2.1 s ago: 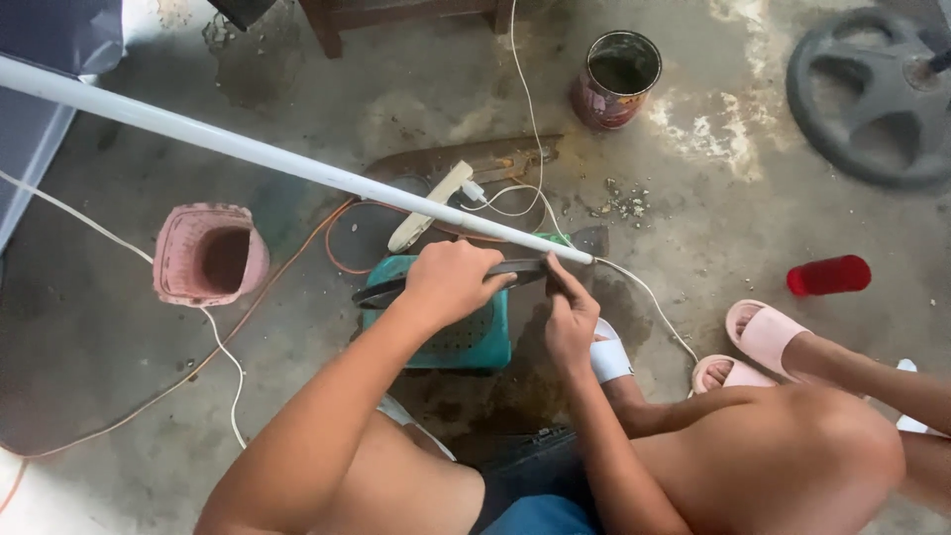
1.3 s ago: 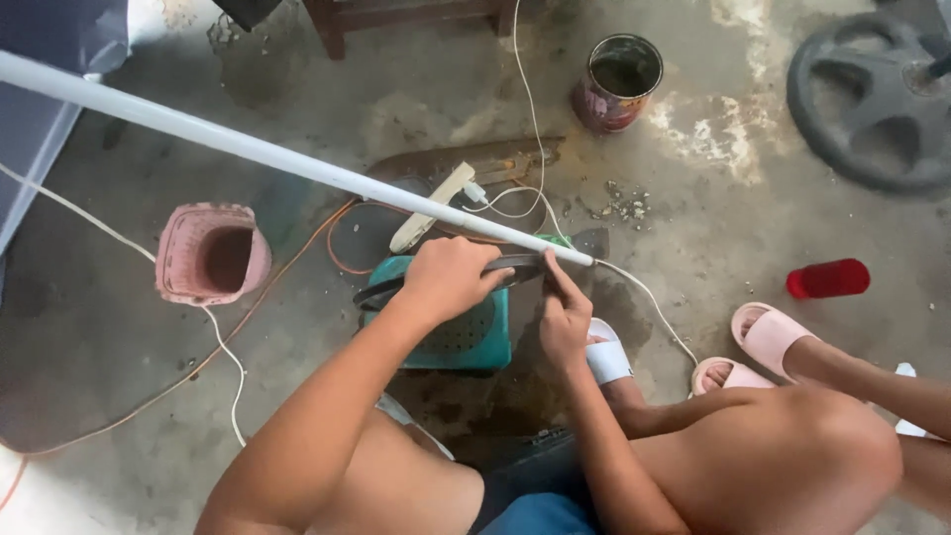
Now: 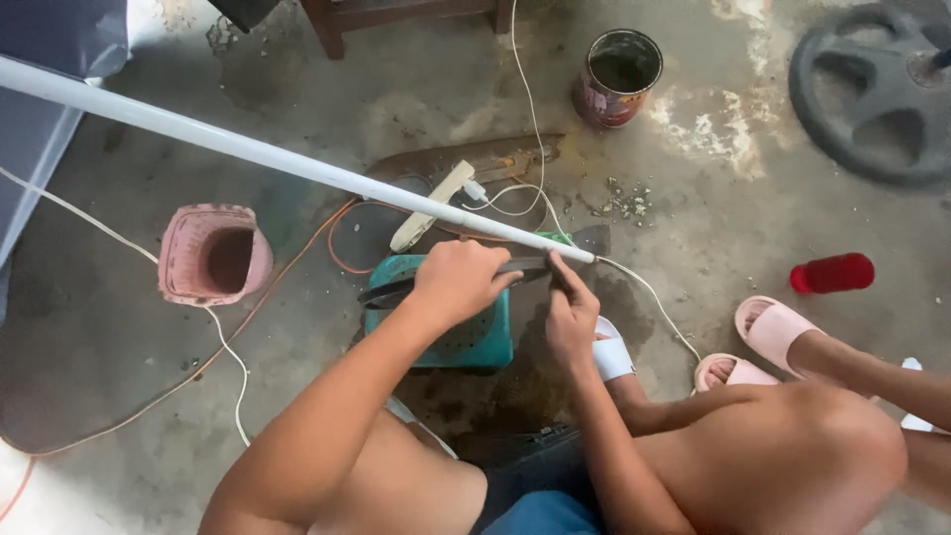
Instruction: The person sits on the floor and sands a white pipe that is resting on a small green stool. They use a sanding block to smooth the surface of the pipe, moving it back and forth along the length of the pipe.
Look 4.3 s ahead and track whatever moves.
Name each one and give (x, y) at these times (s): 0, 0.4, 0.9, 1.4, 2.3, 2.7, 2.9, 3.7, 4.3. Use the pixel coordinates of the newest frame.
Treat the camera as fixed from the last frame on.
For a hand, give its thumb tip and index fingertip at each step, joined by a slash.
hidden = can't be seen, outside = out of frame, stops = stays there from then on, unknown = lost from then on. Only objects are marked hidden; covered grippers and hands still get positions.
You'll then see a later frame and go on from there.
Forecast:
right hand: (558, 287)/(550, 255) (547, 284)/(538, 252) (558, 289)/(550, 252) (560, 288)/(548, 260) (560, 292)/(544, 267) (558, 288)/(548, 254) (550, 289)/(537, 259) (551, 290)/(547, 256) (527, 299)/(539, 254)

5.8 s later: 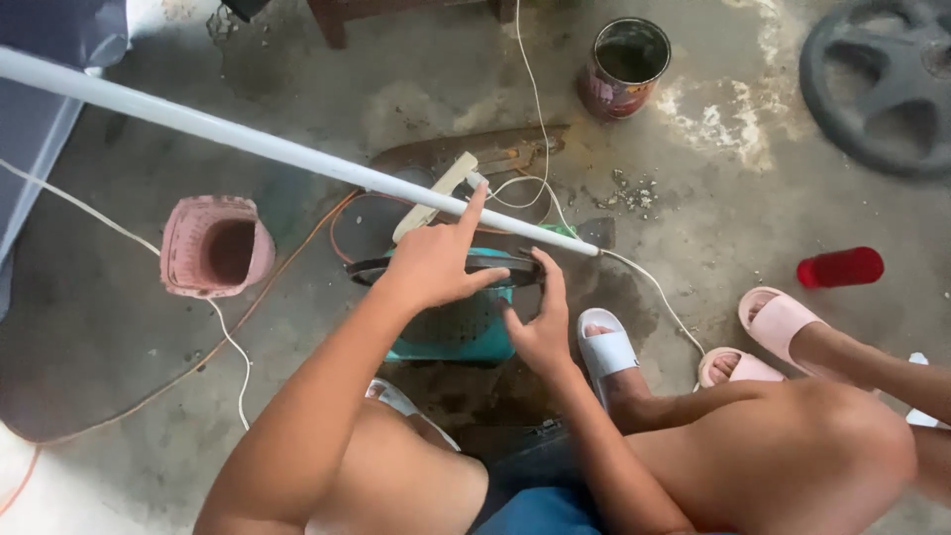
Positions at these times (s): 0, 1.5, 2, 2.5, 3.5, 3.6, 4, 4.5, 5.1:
left hand: (499, 267)/(477, 188) (500, 273)/(480, 196) (505, 268)/(485, 191) (505, 269)/(487, 194) (505, 268)/(481, 195) (505, 271)/(481, 195) (504, 271)/(477, 229) (504, 270)/(478, 239) (503, 270)/(481, 255)

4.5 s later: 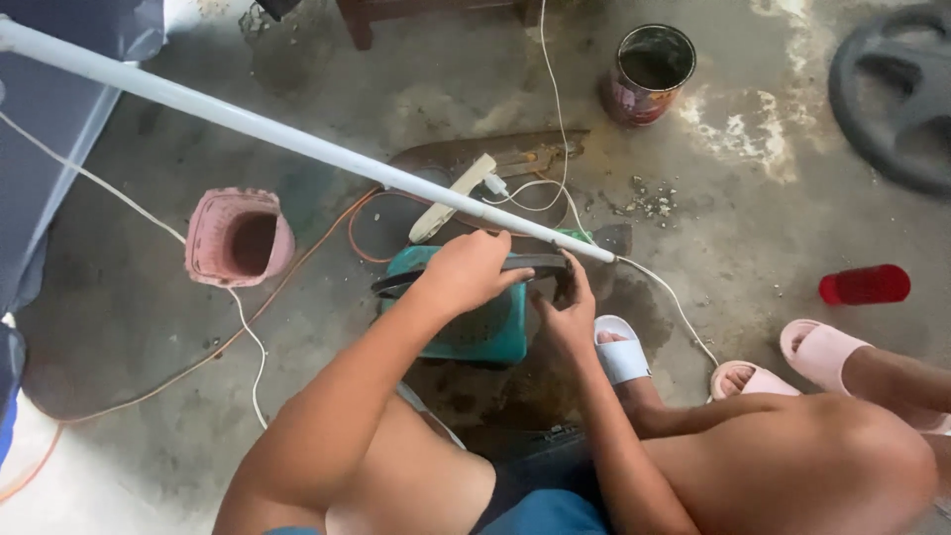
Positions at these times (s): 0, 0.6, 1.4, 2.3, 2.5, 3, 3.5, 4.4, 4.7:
small piece of sandpaper: (565, 278) (568, 276) (550, 261) (549, 262) (564, 267) (564, 271) (547, 255) (544, 263) (541, 261)
left hand: (523, 272)/(499, 240) (523, 271)/(501, 256) (520, 268)/(495, 265) (518, 270)/(490, 271) (521, 269)/(489, 273) (521, 264)/(495, 268) (518, 266)/(491, 265) (511, 251)/(494, 252) (517, 262)/(497, 265)
right hand: (526, 296)/(560, 247) (527, 300)/(561, 250) (513, 294)/(554, 242) (518, 294)/(553, 244) (517, 300)/(564, 245) (519, 298)/(560, 247) (515, 297)/(553, 242) (500, 311)/(542, 261) (507, 302)/(548, 237)

